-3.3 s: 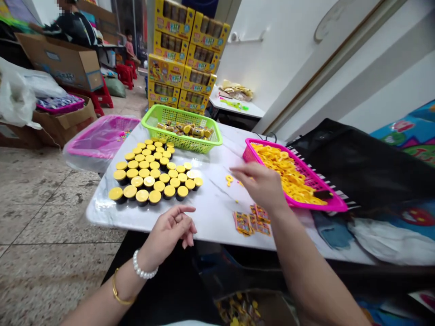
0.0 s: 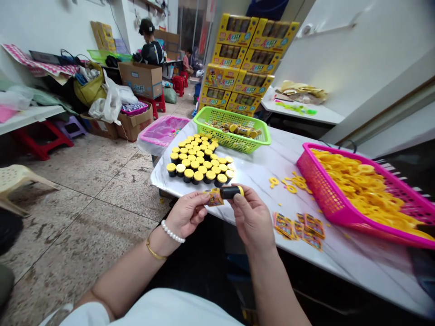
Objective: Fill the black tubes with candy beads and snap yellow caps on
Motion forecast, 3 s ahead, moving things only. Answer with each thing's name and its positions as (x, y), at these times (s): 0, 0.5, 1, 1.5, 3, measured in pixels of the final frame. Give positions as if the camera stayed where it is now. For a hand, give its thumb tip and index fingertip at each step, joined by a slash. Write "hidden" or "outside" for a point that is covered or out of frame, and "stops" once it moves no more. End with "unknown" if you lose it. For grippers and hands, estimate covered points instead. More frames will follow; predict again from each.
colorful printed label sleeve: (214, 197) (210, 197) (212, 202) (206, 207) (256, 145)
black tube with yellow cap: (232, 192) (226, 199) (223, 204) (210, 208) (258, 152)
left hand: (212, 195)/(208, 197) (209, 193)/(207, 196) (210, 196)/(208, 201) (218, 211)/(216, 204) (228, 192)/(224, 193)
right hand: (232, 193)/(232, 186) (221, 203)/(229, 195) (219, 209)/(226, 200) (218, 216)/(216, 201) (258, 146)/(258, 144)

